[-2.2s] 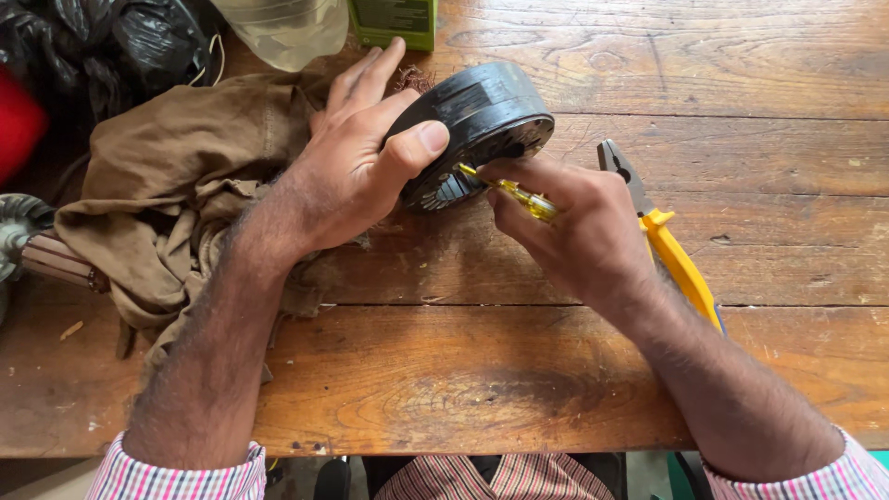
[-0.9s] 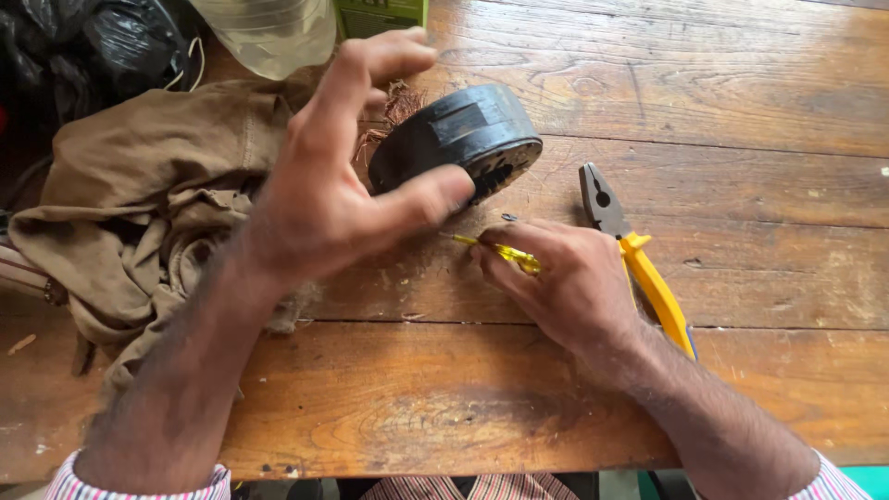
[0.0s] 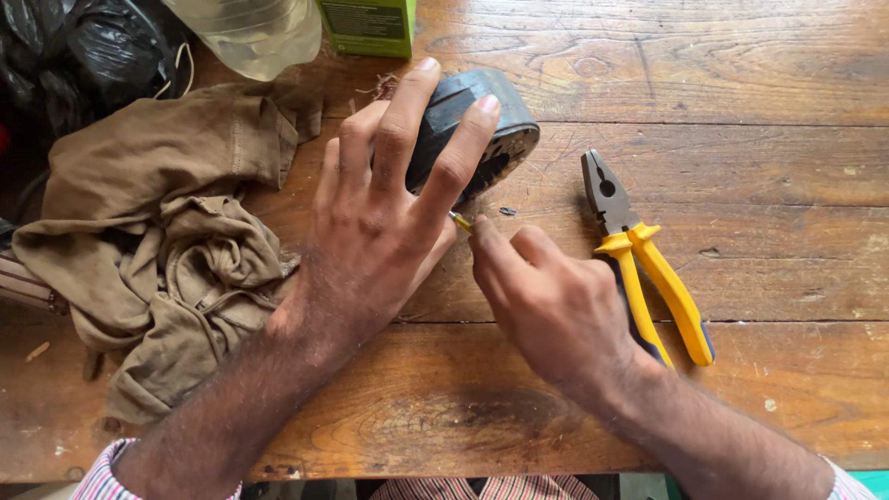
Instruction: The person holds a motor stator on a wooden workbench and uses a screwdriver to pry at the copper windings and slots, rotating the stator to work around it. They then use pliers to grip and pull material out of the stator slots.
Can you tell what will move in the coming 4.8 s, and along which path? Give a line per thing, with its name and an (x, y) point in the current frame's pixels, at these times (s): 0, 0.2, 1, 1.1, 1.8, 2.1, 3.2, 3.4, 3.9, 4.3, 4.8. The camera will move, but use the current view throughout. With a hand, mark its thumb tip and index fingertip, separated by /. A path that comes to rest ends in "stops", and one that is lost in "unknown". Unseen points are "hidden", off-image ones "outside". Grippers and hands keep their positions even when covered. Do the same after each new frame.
black cylindrical motor stator: (469, 135) (470, 134) (468, 136) (468, 135) (464, 138) (473, 135) (455, 152) (455, 149) (473, 136) stops
small yellow screwdriver: (475, 232) (500, 253) (477, 256) (497, 205) (504, 231) (485, 227) (464, 198) (460, 199) (506, 247) (502, 244) (487, 258)
left hand: (437, 188)/(480, 118) (446, 188)/(483, 117) (432, 213)/(473, 116) (437, 211)/(472, 121) (431, 186)/(448, 114) (440, 175)/(455, 113) (414, 187)/(428, 135) (411, 193)/(432, 131) (462, 234)/(469, 107) (460, 228)/(469, 112) (446, 222)/(464, 108)
right hand: (479, 258)/(478, 224) (473, 250)/(472, 230) (481, 231)/(463, 255) (504, 216)/(481, 242) (490, 234)/(497, 213) (466, 232)/(463, 196) (442, 208)/(437, 184) (439, 213)/(439, 183) (491, 254)/(488, 245) (487, 250)/(483, 237) (474, 235)/(462, 258)

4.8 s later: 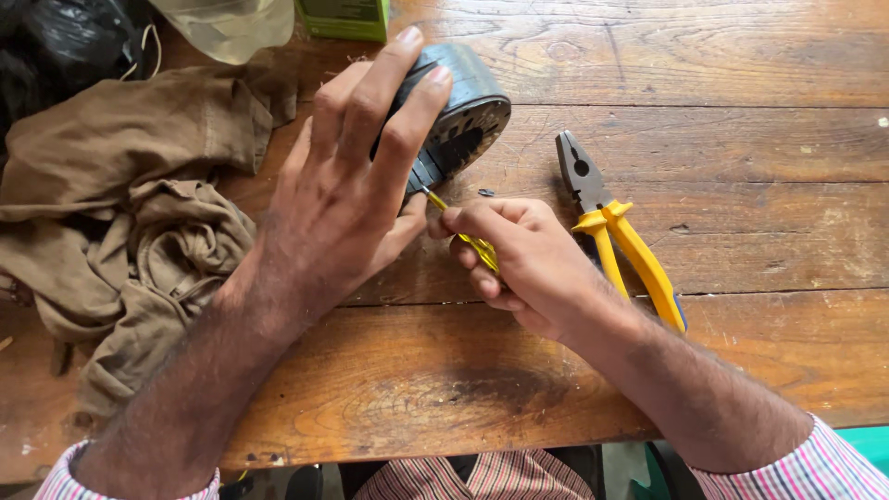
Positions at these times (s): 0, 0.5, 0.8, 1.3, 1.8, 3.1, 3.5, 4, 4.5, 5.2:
black cylindrical motor stator: (447, 111) (439, 113) (440, 114) (446, 108) (438, 115) (429, 132) (425, 128) (428, 128) (424, 132) (425, 137)
small yellow screwdriver: (467, 236) (443, 216) (443, 214) (500, 206) (438, 192) (408, 192) (409, 183) (403, 181) (414, 178) (405, 189)
left hand: (425, 201)/(438, 77) (433, 176)/(421, 83) (430, 167)/(423, 79) (425, 161)/(452, 117) (390, 162)/(407, 87) (346, 185)/(379, 134) (341, 180)/(376, 127) (336, 177)/(371, 125) (332, 181)/(370, 130) (340, 182)/(379, 131)
right hand: (453, 214)/(442, 237) (446, 224)/(437, 248) (445, 223)/(433, 244) (480, 211)/(477, 191) (431, 201)/(413, 156) (427, 171)/(416, 125) (421, 168)/(421, 129) (425, 169)/(418, 129) (409, 163)/(431, 137) (414, 181)/(420, 142)

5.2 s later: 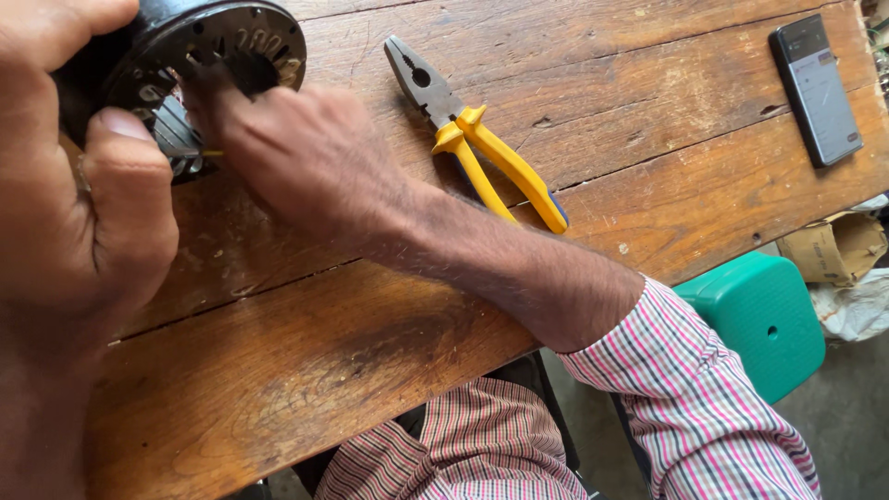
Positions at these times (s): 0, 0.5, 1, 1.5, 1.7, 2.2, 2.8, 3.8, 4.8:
black cylindrical motor stator: (187, 72) (185, 64) (184, 57) (183, 50) (183, 47) (188, 49) (177, 29) (199, 25) (196, 18)
small yellow screwdriver: (214, 153) (208, 156) (219, 152) (232, 148) (237, 147) (213, 158) (220, 149) (309, 176) (302, 199)
left hand: (82, 161)/(100, 74) (93, 138)/(97, 53) unknown
right hand: (221, 139)/(211, 87) (216, 144)/(191, 83) (256, 151)/(188, 113) (268, 131)/(195, 88) (257, 130)/(214, 102) (228, 120)/(207, 87) (225, 117)/(205, 76) (280, 202)/(247, 137) (261, 157)/(238, 167)

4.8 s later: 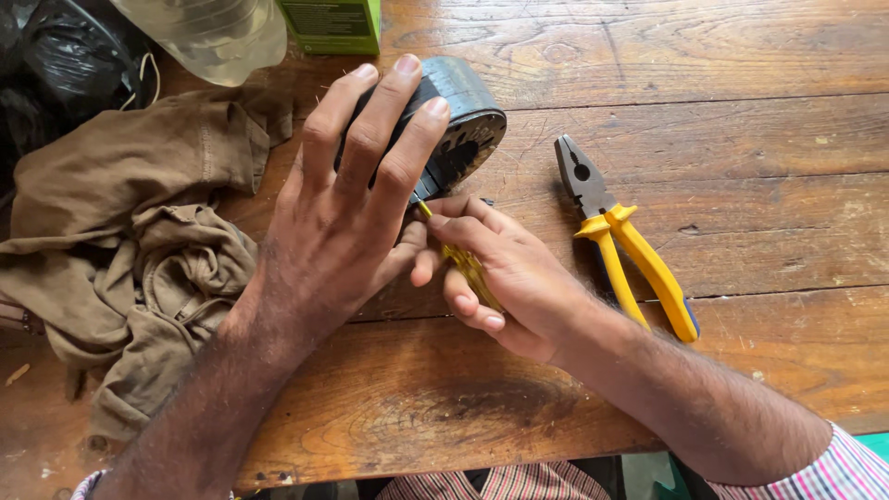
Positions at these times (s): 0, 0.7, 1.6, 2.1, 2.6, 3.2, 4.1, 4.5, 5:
black cylindrical motor stator: (442, 122) (438, 127) (419, 136) (420, 130) (410, 132) (402, 122) (415, 133) (425, 128) (424, 134)
small yellow screwdriver: (461, 256) (479, 257) (482, 180) (480, 184) (506, 200) (446, 213) hidden hidden hidden
left hand: (427, 220)/(436, 109) (420, 201)/(435, 109) (418, 192)/(425, 113) (413, 176)/(430, 110) (380, 194)/(356, 80) (378, 200)/(358, 88) (394, 192)/(374, 88) stops
right hand: (443, 218)/(421, 219) (452, 225)/(431, 221) (493, 194)/(482, 180) (488, 199)/(482, 177) (482, 203)/(477, 171) (437, 216)/(424, 173) (422, 219)/(430, 177) (441, 197)/(433, 161) (438, 208)/(416, 161)

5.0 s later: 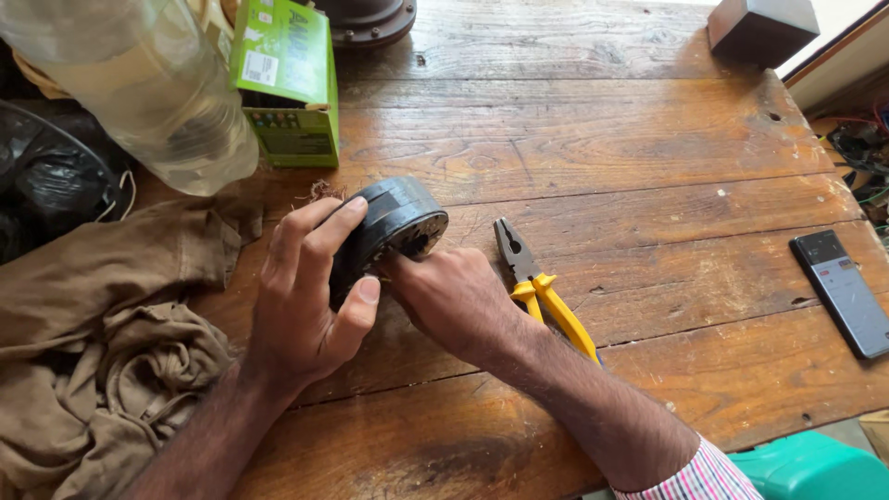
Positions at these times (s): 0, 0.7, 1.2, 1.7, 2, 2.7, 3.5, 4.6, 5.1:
black cylindrical motor stator: (389, 233) (383, 233) (373, 239) (338, 253) (351, 238) stops
small yellow screwdriver: hidden (418, 270) (440, 330) (473, 380) stops
yellow-handled pliers: (536, 293) (536, 293) (536, 293) (549, 294) (526, 336) (437, 307) (444, 281) (434, 294) (408, 301)
left hand: (370, 279)/(352, 203) (365, 272)/(343, 208) (344, 271)/(331, 211) (334, 250)/(296, 204) (362, 238)/(332, 209) (367, 238)/(333, 206) (346, 234)/(319, 205) stops
right hand: (398, 289)/(378, 252) (402, 285)/(396, 255) (437, 327)/(444, 306) (560, 340)/(588, 316) (542, 375)/(546, 357) (448, 352)/(468, 334) (457, 351)/(462, 327) (444, 353)/(451, 330) (432, 344)/(446, 324)

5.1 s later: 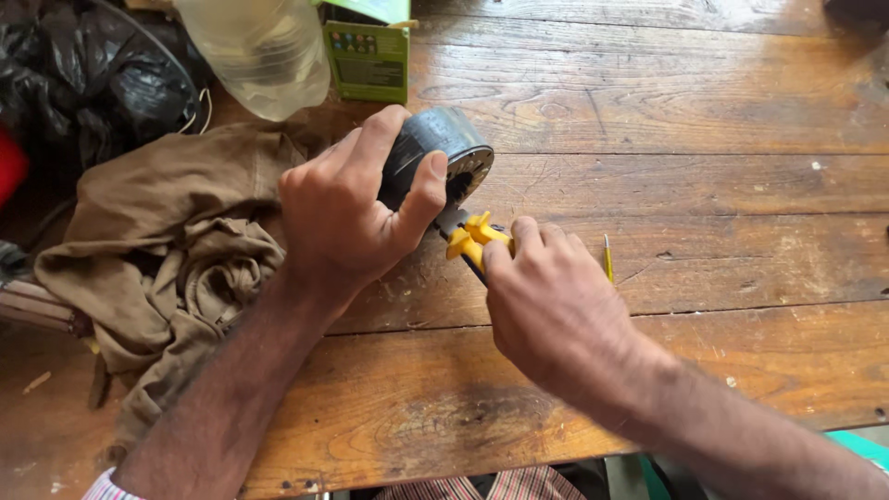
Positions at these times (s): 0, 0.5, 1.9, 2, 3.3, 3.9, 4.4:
black cylindrical motor stator: (435, 158) (434, 160) (426, 161) (428, 161) (427, 170) (428, 168) (418, 172)
yellow-handled pliers: (474, 240) (471, 233) (474, 218) (472, 208) (512, 216) (519, 231) (606, 216)
left hand: (438, 153)/(406, 122) (428, 152)/(402, 123) (422, 156)/(399, 127) (424, 158)/(398, 131) (423, 174)/(412, 173) (428, 166)/(416, 165) (419, 183)/(403, 162)
right hand: (497, 284)/(511, 267) (492, 243)/(476, 260) (537, 235)/(517, 249) (527, 232)/(504, 245) (523, 248)/(500, 254) (540, 298)/(514, 287) (623, 265)/(620, 266)

